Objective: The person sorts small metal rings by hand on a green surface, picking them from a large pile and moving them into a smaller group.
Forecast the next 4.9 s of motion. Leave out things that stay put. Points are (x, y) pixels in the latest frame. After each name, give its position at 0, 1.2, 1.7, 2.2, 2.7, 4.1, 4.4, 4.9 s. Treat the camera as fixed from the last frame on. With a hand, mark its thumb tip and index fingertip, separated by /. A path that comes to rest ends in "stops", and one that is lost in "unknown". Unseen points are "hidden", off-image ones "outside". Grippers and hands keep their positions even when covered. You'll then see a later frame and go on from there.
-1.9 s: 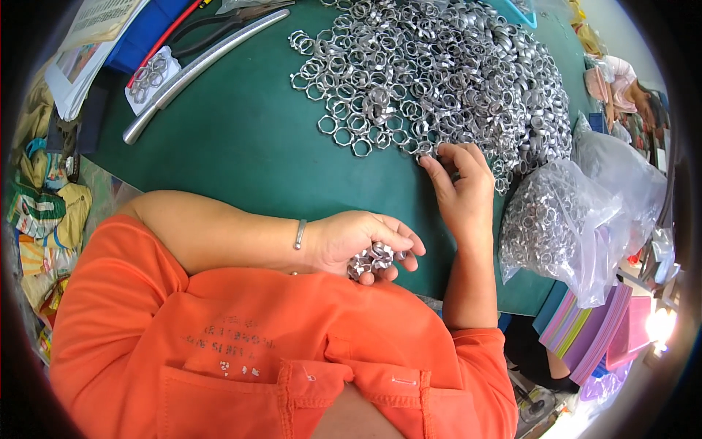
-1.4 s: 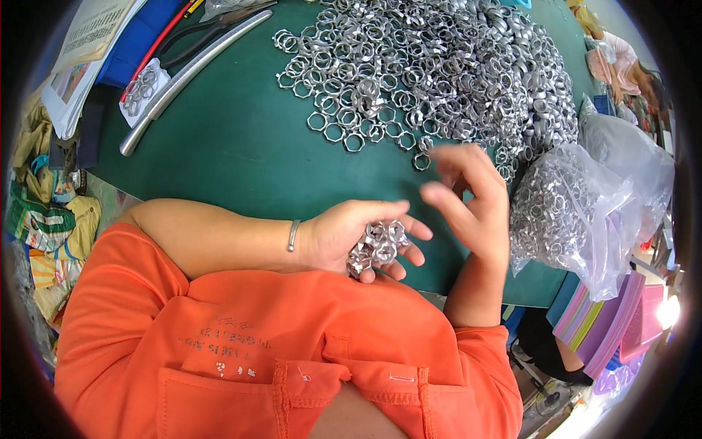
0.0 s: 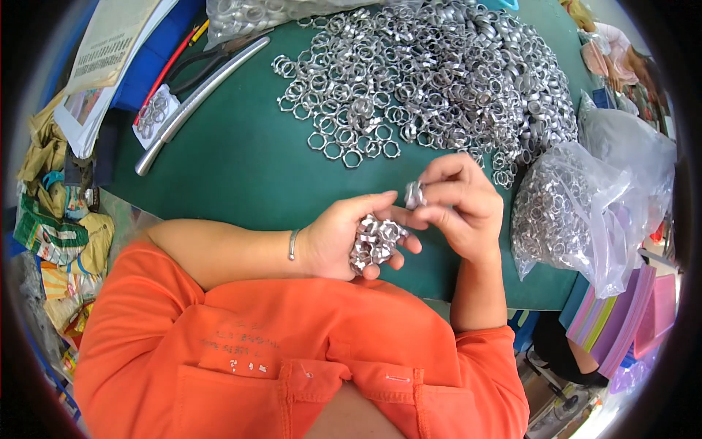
left hand: (384, 189)/(417, 222) (409, 176)/(407, 165) (130, 137)/(131, 131) (131, 139)/(132, 130) (278, 148)/(285, 131) (423, 237)/(429, 261) (420, 232)/(427, 260) (421, 225)/(431, 257)
right hand: (413, 210)/(417, 198) (402, 198)/(427, 175) (479, 156)/(503, 135) (456, 190)/(452, 162) (461, 206)/(463, 194) (454, 215)/(461, 200) (446, 220)/(455, 210) (433, 210)/(438, 184)

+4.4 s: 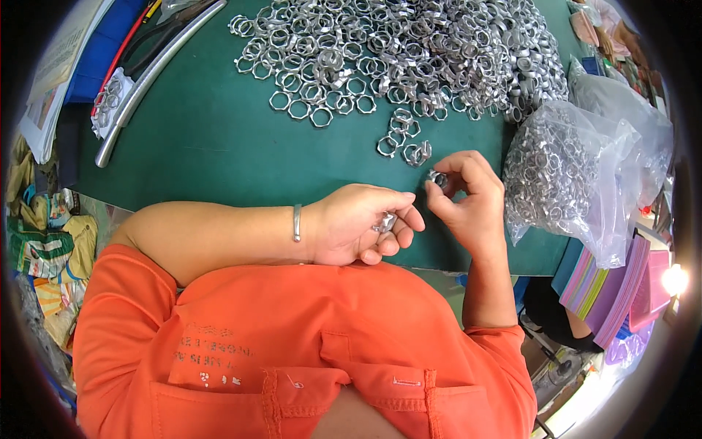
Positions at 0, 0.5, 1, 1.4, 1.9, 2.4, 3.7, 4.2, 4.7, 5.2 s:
handful of silver metal rings: (385, 224) (390, 221) (389, 218) (394, 225) (394, 220) (394, 219) (388, 231) (389, 231) (388, 225) (383, 238)
left hand: (405, 196)/(414, 227) (406, 188)/(418, 224) (402, 181)/(418, 222) (411, 192)/(422, 215) (403, 178)/(423, 214) (406, 178)/(424, 213) (412, 201)/(422, 219) (413, 200)/(422, 215) (403, 174)/(424, 210) (410, 217)/(416, 232)
right hand: (433, 182)/(443, 171) (418, 171)/(423, 143) (432, 165)/(436, 147) (408, 133)/(414, 121) (400, 152)/(396, 129) (430, 147)/(431, 144) (403, 130)/(389, 102) (411, 135)/(416, 116) (440, 183)/(435, 156) (394, 169)/(410, 148)

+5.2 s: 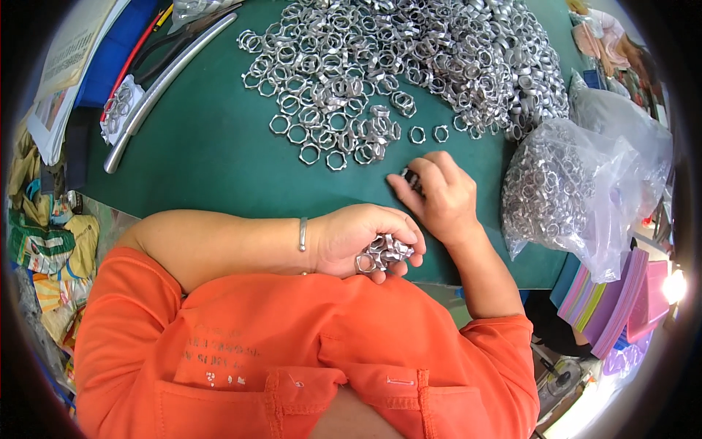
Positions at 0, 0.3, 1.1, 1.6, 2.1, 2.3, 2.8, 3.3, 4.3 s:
left hand: (410, 234)/(416, 247) (411, 225)/(418, 246) (417, 202)/(428, 236) (419, 205)/(426, 239) (418, 207)/(427, 242) (420, 208)/(428, 243) (425, 220)/(429, 252) (424, 219)/(428, 251) (672, 162)/(669, 172)
right hand: (395, 186)/(411, 166) (410, 159)/(428, 134) (406, 131)/(398, 109) (405, 145)/(404, 124) (394, 175)/(393, 148) (388, 176)/(386, 150) (377, 157)/(361, 128) (369, 173)/(358, 144) (400, 184)/(423, 194)

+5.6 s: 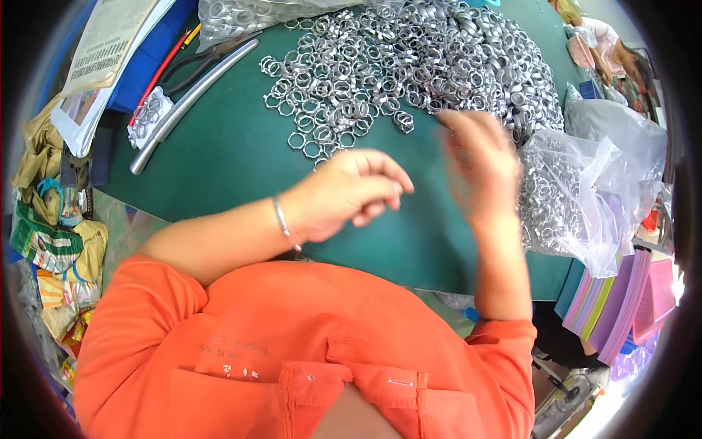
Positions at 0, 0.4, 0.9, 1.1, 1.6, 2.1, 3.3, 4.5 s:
left hand: (391, 179)/(401, 180) (387, 166)/(414, 198) (379, 164)/(412, 199) (384, 173)/(413, 209) (395, 190)/(416, 211) (384, 171)/(416, 207) (393, 206)/(390, 199) (393, 187)/(412, 206)
right hand: (467, 133)/(472, 115) (401, 151)/(404, 132) (413, 148)/(414, 143) (416, 158)/(419, 155) (400, 119)/(403, 105) (405, 119)/(404, 107) (393, 141)/(386, 128) (374, 131)/(372, 116)

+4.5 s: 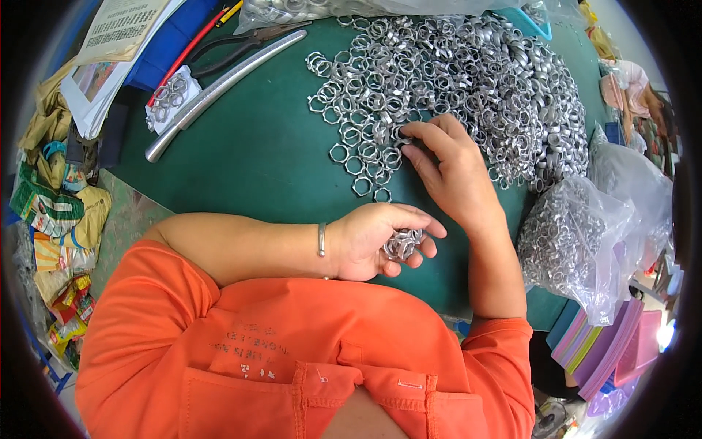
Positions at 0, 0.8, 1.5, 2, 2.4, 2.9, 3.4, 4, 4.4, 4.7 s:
handful of silver metal rings: (403, 245) (403, 248) (399, 244) (397, 256) (400, 258) (380, 268) (355, 244) (354, 238) (351, 249) (348, 253)
left hand: (424, 211)/(438, 231) (426, 221)/(438, 236) (418, 214)/(432, 232) (422, 221)/(426, 246) (422, 224)/(430, 252) (405, 253)/(413, 265) (370, 205)/(395, 233) (365, 194)/(391, 224) (374, 212)/(386, 243) (369, 215)/(383, 250)
right hand: (412, 150)/(413, 134) (414, 149)/(420, 131) (437, 194)/(455, 207) (461, 206)/(473, 197) (445, 209)/(449, 197) (382, 199)/(390, 179) (418, 182)/(418, 178) (387, 198)/(380, 180) (367, 188)/(380, 168) (345, 183)/(356, 171)

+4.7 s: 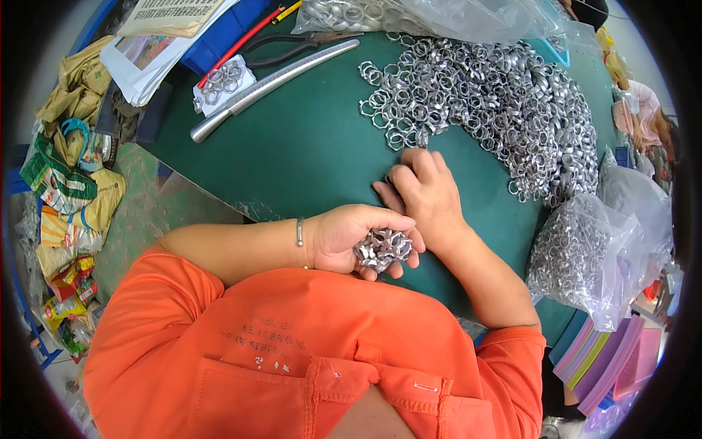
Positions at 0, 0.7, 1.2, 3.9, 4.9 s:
small cluster of silver metal rings: hidden hidden (446, 210) (458, 224) (453, 231)
right hand: (383, 185)/(395, 174) (378, 174)/(381, 152) (458, 213)/(461, 187) (450, 233)/(460, 218) (437, 246)/(444, 206)

